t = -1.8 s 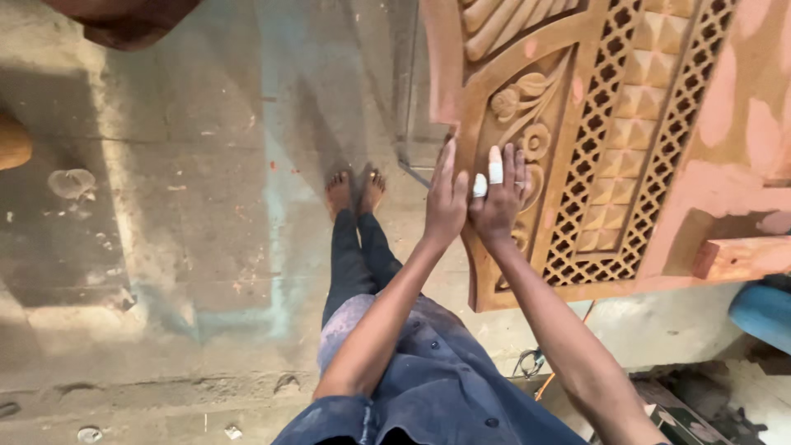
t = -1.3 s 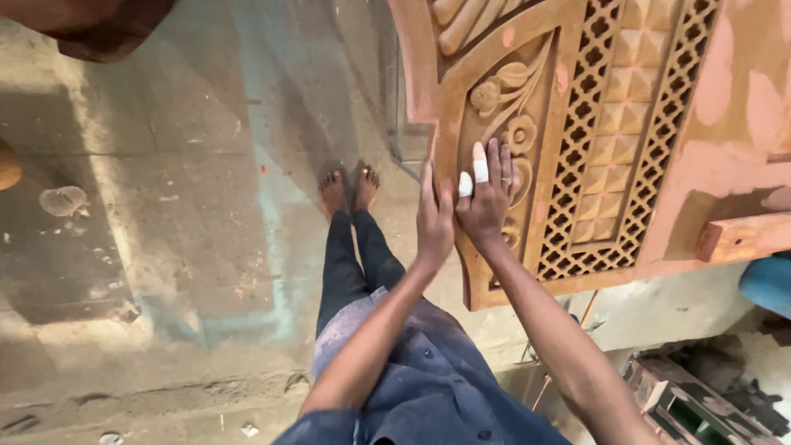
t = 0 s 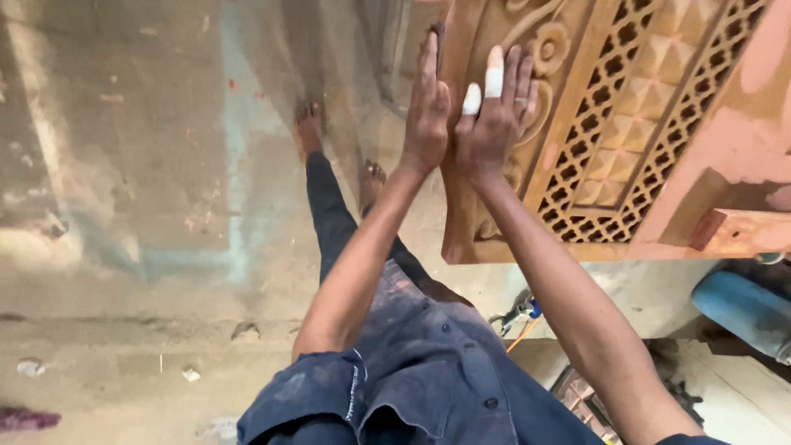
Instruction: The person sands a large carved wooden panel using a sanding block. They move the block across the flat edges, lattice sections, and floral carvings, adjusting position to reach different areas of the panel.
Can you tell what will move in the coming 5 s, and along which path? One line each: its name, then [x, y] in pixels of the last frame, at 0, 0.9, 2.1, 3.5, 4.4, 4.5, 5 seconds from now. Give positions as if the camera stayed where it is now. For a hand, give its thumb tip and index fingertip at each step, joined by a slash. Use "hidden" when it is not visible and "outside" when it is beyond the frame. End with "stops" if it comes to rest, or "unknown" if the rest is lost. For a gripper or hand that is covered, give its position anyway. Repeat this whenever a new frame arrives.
dark flat sanding block: [439, 47] hidden [475, 217] hidden [449, 257] [452, 232] [454, 223]
left hand: [448, 116]/[434, 75] [447, 137]/[423, 99] [455, 202]/[429, 167] [462, 262]/[437, 228] [473, 263]/[444, 230] [476, 253]/[444, 219] [468, 238]/[446, 204]
right hand: [477, 88]/[501, 52] [477, 90]/[500, 52] [479, 142]/[488, 94] [480, 226]/[482, 198] [483, 230]/[485, 198] [478, 230]/[483, 199] [474, 229]/[482, 200]

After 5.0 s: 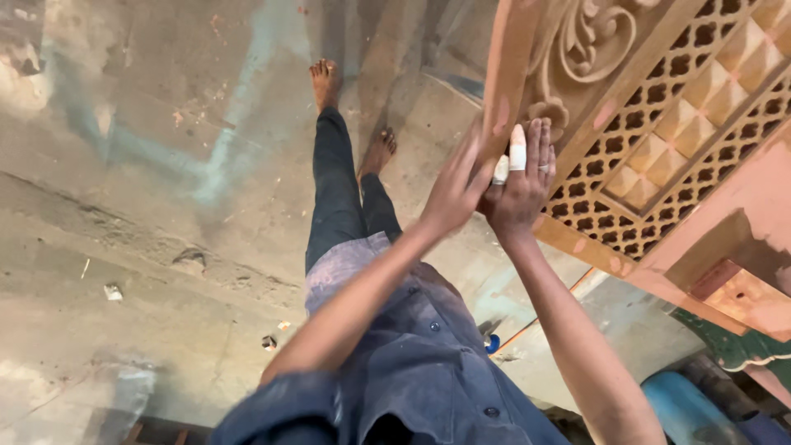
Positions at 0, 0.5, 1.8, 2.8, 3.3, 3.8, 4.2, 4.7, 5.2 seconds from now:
dark flat sanding block: [481, 142] [403, 217] [486, 106] [455, 191] [441, 227] [509, 217] [470, 249] [439, 215] [462, 207]
left hand: [491, 164]/[479, 118] [407, 231]/[410, 206] [502, 142]/[486, 90] outside [432, 223]/[440, 206] [501, 216]/[496, 212] [415, 255]/[470, 259] [473, 195]/[495, 192] [565, 223]/[595, 217]
right hand: [500, 158]/[522, 124] [505, 159]/[519, 126] [498, 155]/[521, 122] [510, 149]/[525, 120] [519, 162]/[529, 139] [539, 229]/[549, 205] [458, 255]/[475, 248] [422, 216]/[451, 218] [482, 205]/[492, 222]

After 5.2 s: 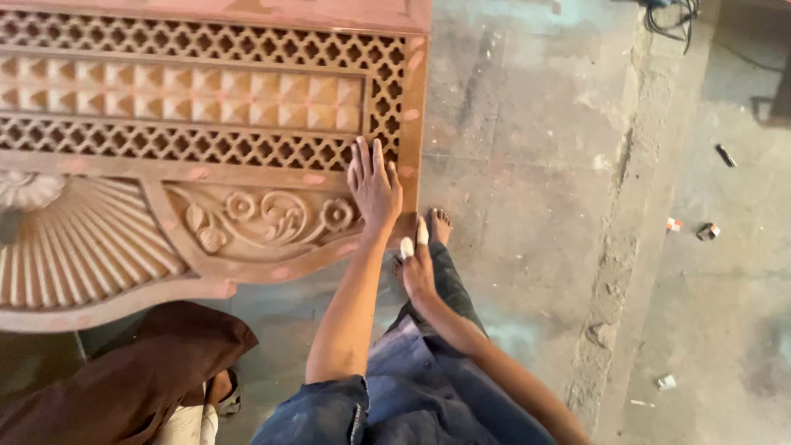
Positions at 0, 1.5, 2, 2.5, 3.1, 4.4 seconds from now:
dark flat sanding block: [415, 242] [421, 241] [416, 233] [417, 227] [418, 217] [418, 262]
left hand: [393, 164]/[380, 141] [418, 250]/[415, 239] [396, 172]/[392, 162] [391, 169]/[381, 154] [393, 170]/[382, 153] [391, 166]/[381, 143]
right hand: [407, 231]/[421, 206] [420, 228]/[422, 208] [400, 251]/[418, 210] [406, 226]/[417, 203] [409, 226]/[417, 209] [414, 270]/[424, 244]

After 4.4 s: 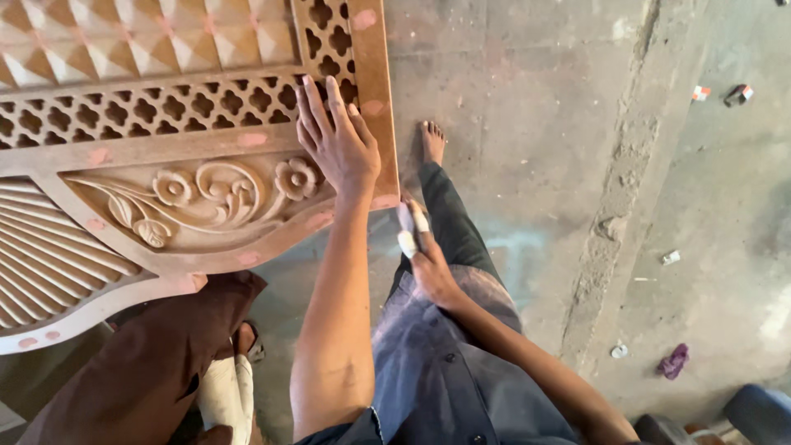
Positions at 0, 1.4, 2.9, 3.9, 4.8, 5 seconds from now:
dark flat sanding block: [408, 222] [398, 213] outside outside outside outside
left hand: [352, 108]/[330, 77] [353, 57]/[317, 23] outside outside outside outside
right hand: [404, 233]/[413, 199] [388, 233]/[405, 195] [390, 11]/outside outside outside outside

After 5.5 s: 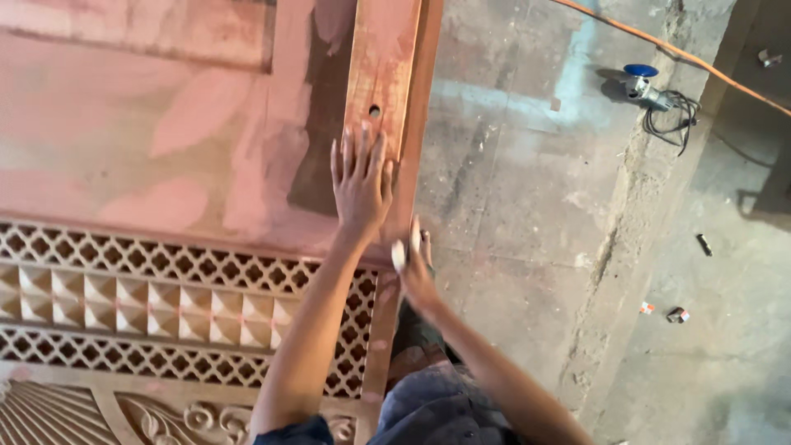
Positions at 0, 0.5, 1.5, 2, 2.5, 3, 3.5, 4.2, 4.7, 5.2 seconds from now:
dark flat sanding block: [409, 244] [414, 202] [419, 172] [433, 89] [436, 76] [440, 69] [430, 88] [437, 48] [414, 207] [417, 149]
left hand: [385, 161]/[377, 129] [381, 137]/[372, 104] [383, 137]/[374, 102] [381, 137]/[372, 102] [381, 142]/[371, 107] [384, 138]/[375, 105] [388, 143]/[374, 107] stops
right hand: [397, 248]/[417, 219] [404, 212]/[419, 184] [414, 191]/[417, 168] [417, 109]/[429, 86] [430, 104]/[432, 80] [431, 88]/[430, 68] [417, 100]/[415, 83] [426, 61]/[428, 54] [408, 221]/[417, 197] [407, 160]/[418, 136]

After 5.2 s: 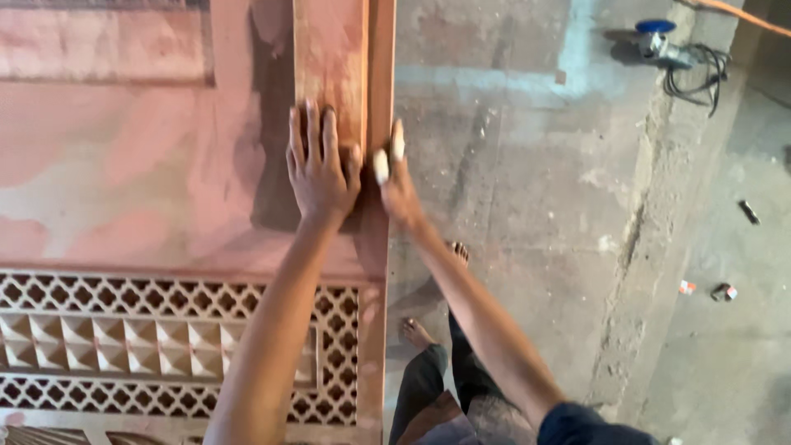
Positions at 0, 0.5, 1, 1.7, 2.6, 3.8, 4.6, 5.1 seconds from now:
dark flat sanding block: [392, 151] [385, 358] outside outside outside outside [375, 361] [381, 397]
left hand: [352, 150]/[328, 111] [351, 287]/[316, 256] outside outside outside outside outside outside
right hand: [380, 164]/[392, 136] [375, 373]/[377, 341] outside outside outside outside [393, 379]/[354, 380] [389, 404]/[352, 397]

